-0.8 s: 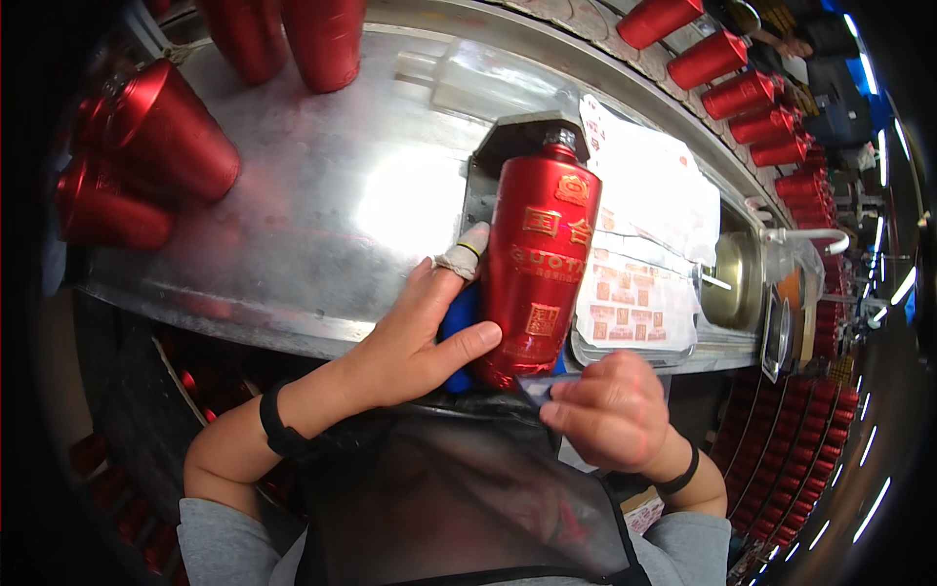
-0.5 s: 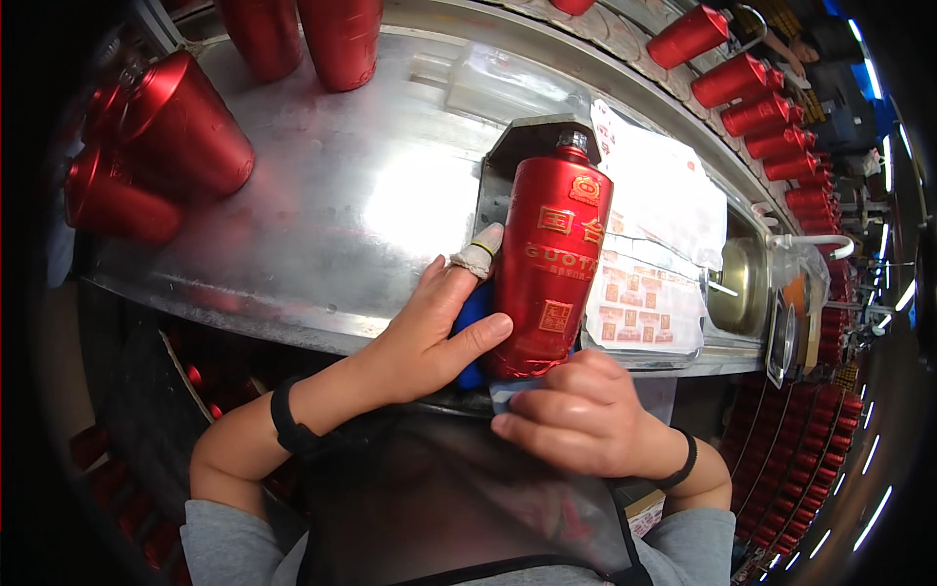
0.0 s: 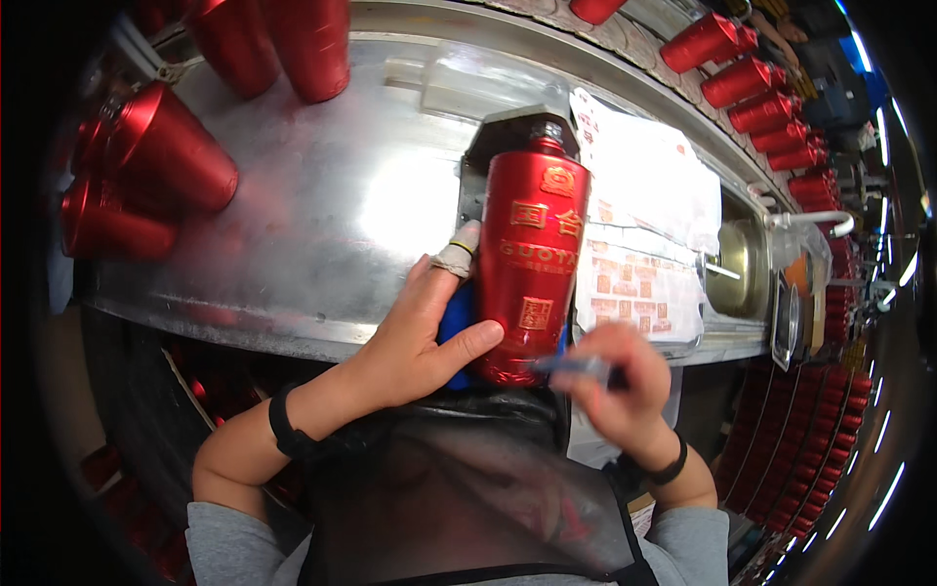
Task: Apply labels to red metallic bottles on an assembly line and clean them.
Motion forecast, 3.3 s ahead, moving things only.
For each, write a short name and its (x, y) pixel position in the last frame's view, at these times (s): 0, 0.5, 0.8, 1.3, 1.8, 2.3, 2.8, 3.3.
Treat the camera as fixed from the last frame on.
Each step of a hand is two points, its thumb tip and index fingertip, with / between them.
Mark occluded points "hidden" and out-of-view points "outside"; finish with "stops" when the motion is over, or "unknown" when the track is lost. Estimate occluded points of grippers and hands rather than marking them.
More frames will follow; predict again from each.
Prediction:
small blue-grey scraper: (574, 369) (601, 326) (596, 331) (601, 330) (604, 334) (513, 392) (583, 338) (573, 347)
left hand: (498, 329)/(477, 232) (513, 353)/(519, 311) (507, 363)/(514, 331) (487, 362)/(488, 313) (507, 352)/(504, 325) (445, 374)/(451, 327) (497, 310)/(510, 248) (578, 137)/(580, 174)
right hand: (559, 377)/(574, 357) (594, 325)/(616, 312) (589, 329)/(612, 320) (592, 325)/(614, 319) (595, 333)/(615, 324) (541, 421)/(533, 410) (575, 344)/(588, 325) (538, 369)/(563, 304)

